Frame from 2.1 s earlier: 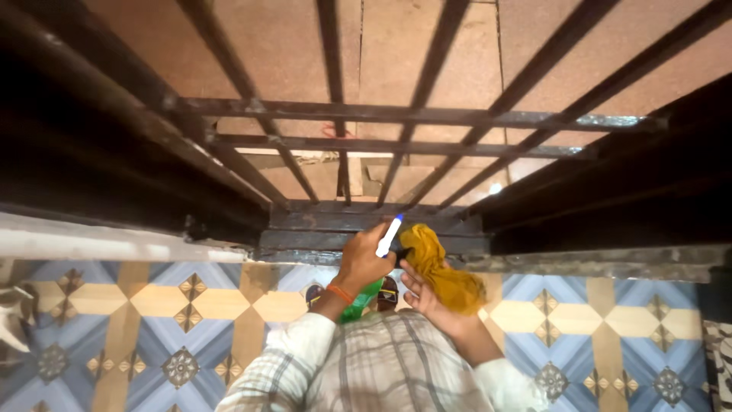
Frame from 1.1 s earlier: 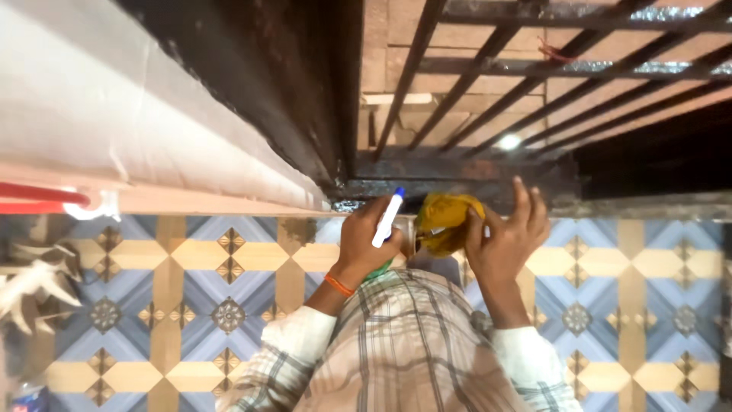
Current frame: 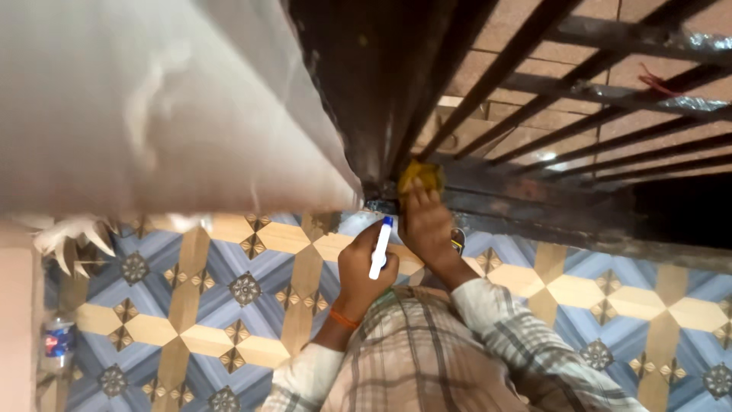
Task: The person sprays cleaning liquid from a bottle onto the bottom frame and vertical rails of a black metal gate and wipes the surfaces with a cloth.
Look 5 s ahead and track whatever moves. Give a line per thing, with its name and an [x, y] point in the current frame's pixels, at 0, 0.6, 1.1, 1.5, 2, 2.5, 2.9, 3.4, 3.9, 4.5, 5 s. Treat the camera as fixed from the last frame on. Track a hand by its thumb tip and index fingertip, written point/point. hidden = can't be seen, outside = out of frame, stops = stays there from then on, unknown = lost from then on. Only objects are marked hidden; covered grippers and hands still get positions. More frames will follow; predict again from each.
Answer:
yellow cloth: [420, 177] [402, 165] [410, 162] [433, 182] [428, 174] [425, 167] [438, 178] [436, 170] [446, 164] [467, 176] [470, 182]
left hand: [387, 249]/[384, 219] [383, 249]/[383, 217] [386, 245]/[387, 214] [389, 244]/[388, 213] [396, 251]/[397, 217] [398, 252]/[400, 218] [395, 253]/[401, 218] [399, 251]/[403, 221] [400, 254]/[406, 222] [404, 256]/[408, 223] [402, 249]/[405, 215]
right hand: [406, 207]/[408, 182] [396, 196]/[398, 168] [399, 191]/[402, 170] [421, 220]/[425, 193] [412, 207]/[419, 178] [410, 187]/[413, 167] [421, 210]/[428, 186] [421, 201]/[424, 178] [429, 182]/[432, 159] [450, 204]/[455, 179] [458, 217]/[461, 193]

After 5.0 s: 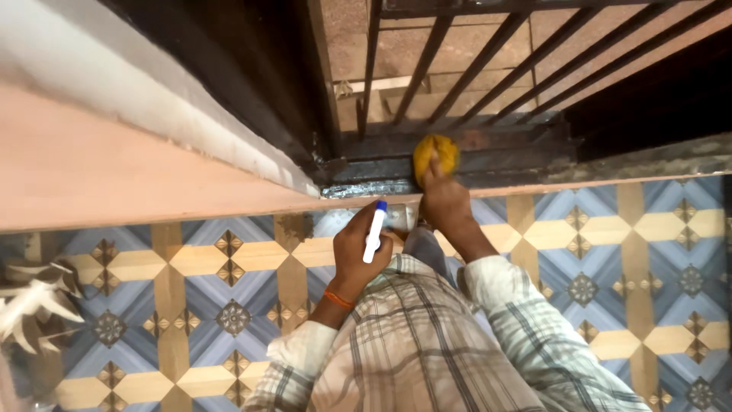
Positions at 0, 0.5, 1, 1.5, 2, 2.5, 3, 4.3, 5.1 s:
green spray bottle with white and blue nozzle: [372, 243] [379, 241] [377, 243] [388, 242] [373, 244] [373, 240] [385, 244] stops
yellow cloth: [436, 157] [435, 146] [458, 138] [459, 156] [461, 151] [472, 149] [478, 147] [496, 148] [505, 151]
left hand: [382, 231]/[378, 197] [387, 233]/[387, 200] [386, 234]/[386, 203] [397, 235]/[397, 202] [380, 237]/[380, 203] [381, 234]/[382, 201] [395, 237]/[397, 203] [393, 234]/[397, 201] [397, 236]/[404, 204]
right hand: [431, 193]/[429, 169] [423, 166]/[425, 148] [438, 158]/[442, 139] [439, 201]/[448, 172] [445, 175]/[449, 156] [453, 166]/[457, 146] [459, 192]/[471, 152] [467, 197]/[489, 144] [487, 173]/[496, 155]

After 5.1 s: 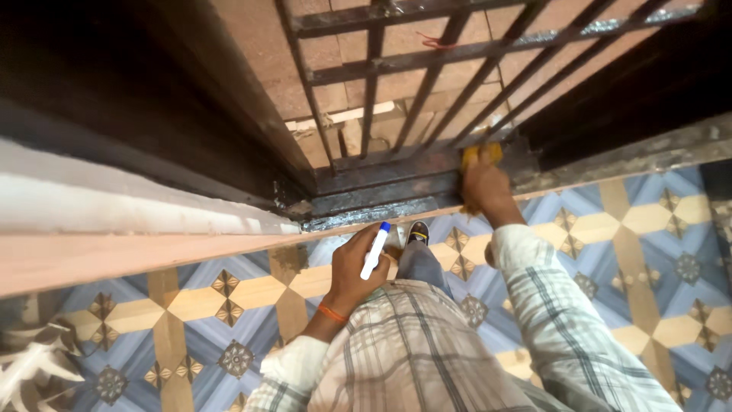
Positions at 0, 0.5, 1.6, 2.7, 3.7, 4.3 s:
green spray bottle with white and blue nozzle: [372, 260] [375, 259] [416, 225] [412, 211] [411, 209] [413, 217]
left hand: [380, 255]/[382, 224] [384, 251]/[386, 220] [421, 228]/[431, 197] [436, 171]/[447, 147] [432, 174]/[444, 149] [430, 182]/[433, 146]
right hand: [468, 180]/[473, 161] [468, 215]/[484, 176] [471, 200]/[475, 174] [471, 175]/[471, 160] [478, 194]/[478, 172] [466, 192]/[467, 172]

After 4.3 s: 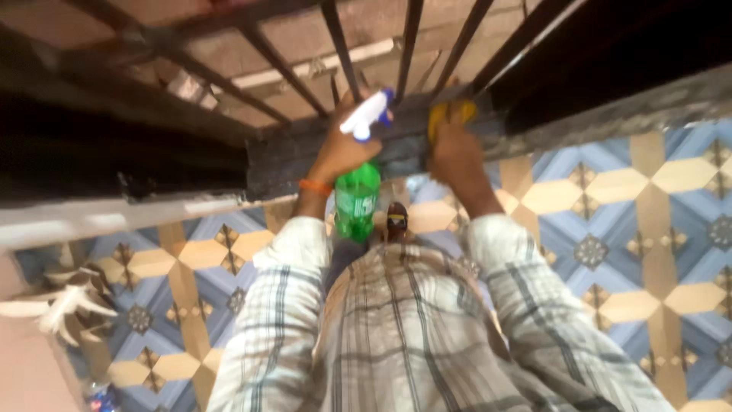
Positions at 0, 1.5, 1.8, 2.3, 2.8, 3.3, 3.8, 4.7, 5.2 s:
green spray bottle with white and blue nozzle: [359, 177] [361, 172] [364, 172] [375, 171] [373, 174] [372, 174] [368, 178] [366, 177] [360, 194]
yellow cloth: [451, 117] [478, 121] [489, 136] [451, 151] [466, 144] [486, 137] [461, 148] [478, 142] [488, 140]
left hand: [379, 140]/[380, 100] [375, 142]/[381, 95] [371, 141]/[382, 99] [387, 137]/[396, 89] [384, 139]/[388, 94] [381, 141]/[385, 95] [378, 145]/[386, 99] [381, 144]/[385, 100] [374, 174]/[385, 133]
right hand: [437, 153]/[440, 131] [465, 168]/[470, 152] [480, 170]/[486, 149] [426, 195]/[437, 159] [443, 179]/[454, 144] [485, 166]/[482, 139] [457, 175]/[451, 148] [467, 167]/[466, 140] [484, 159]/[476, 137]

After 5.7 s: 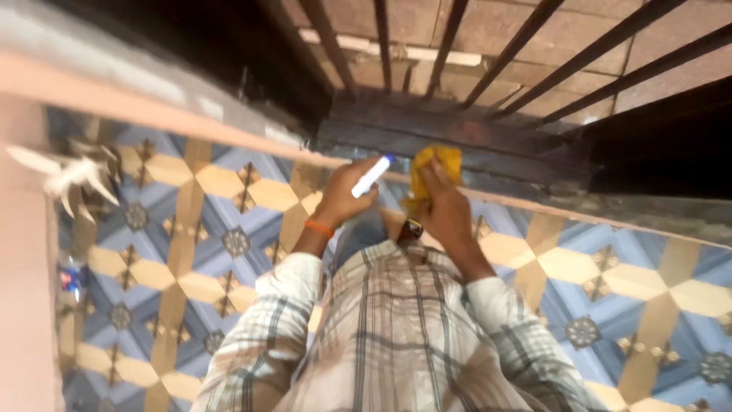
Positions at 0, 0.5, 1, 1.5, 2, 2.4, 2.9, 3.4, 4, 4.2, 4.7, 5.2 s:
green spray bottle with white and blue nozzle: [366, 183] [348, 197] [334, 188] [306, 183] [293, 190] [290, 178] [285, 181] [254, 192] [253, 199] [255, 204] [268, 183] [270, 112]
yellow cloth: [436, 168] [499, 172] [419, 167] [382, 162] [377, 164] [328, 150] [418, 174] [457, 159] [306, 138] [369, 144] [393, 126] [455, 150]
left hand: [376, 192]/[380, 159] [361, 190]/[364, 158] [346, 194]/[346, 163] [315, 187]/[317, 157] [301, 192]/[306, 163] [298, 182]/[305, 154] [294, 181]/[301, 153] [273, 187]/[273, 162] [267, 190]/[267, 163] [267, 197]/[270, 171] [281, 171]/[296, 142] [291, 98]/[298, 71]
right hand: [427, 206]/[422, 172] [492, 187]/[496, 163] [418, 193]/[411, 168] [385, 185]/[372, 161] [382, 186]/[370, 161] [325, 178]/[312, 150] [408, 194]/[416, 171] [440, 181]/[455, 153] [306, 168]/[295, 137] [365, 168]/[367, 143] [376, 151]/[384, 116] [449, 164]/[458, 137]

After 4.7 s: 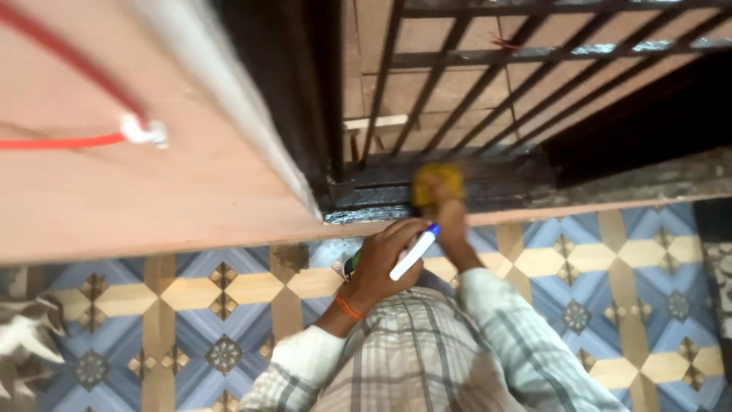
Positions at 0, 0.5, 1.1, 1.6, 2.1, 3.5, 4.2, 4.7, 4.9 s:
green spray bottle with white and blue nozzle: [406, 261] [420, 200] [508, 217] [507, 197] [492, 186] [413, 189] [406, 177] [407, 196] [394, 220]
yellow cloth: [437, 184] [489, 191] [497, 191] [483, 205] [533, 120] [477, 223] [466, 228] [462, 221] [489, 132]
left hand: [414, 246]/[425, 218] [433, 185]/[436, 163] [531, 224]/[551, 204] [513, 189]/[522, 164] [489, 170]/[492, 137] [418, 168]/[410, 149] [411, 161]/[402, 134] [414, 183]/[410, 152] [405, 208]/[400, 175]
right hand: [427, 209]/[426, 178] [488, 203]/[488, 180] [491, 207]/[494, 187] [484, 204]/[479, 185] [548, 138]/[549, 108] [493, 218]/[482, 200] [483, 227]/[474, 212] [479, 221]/[472, 203] [498, 156]/[494, 130]

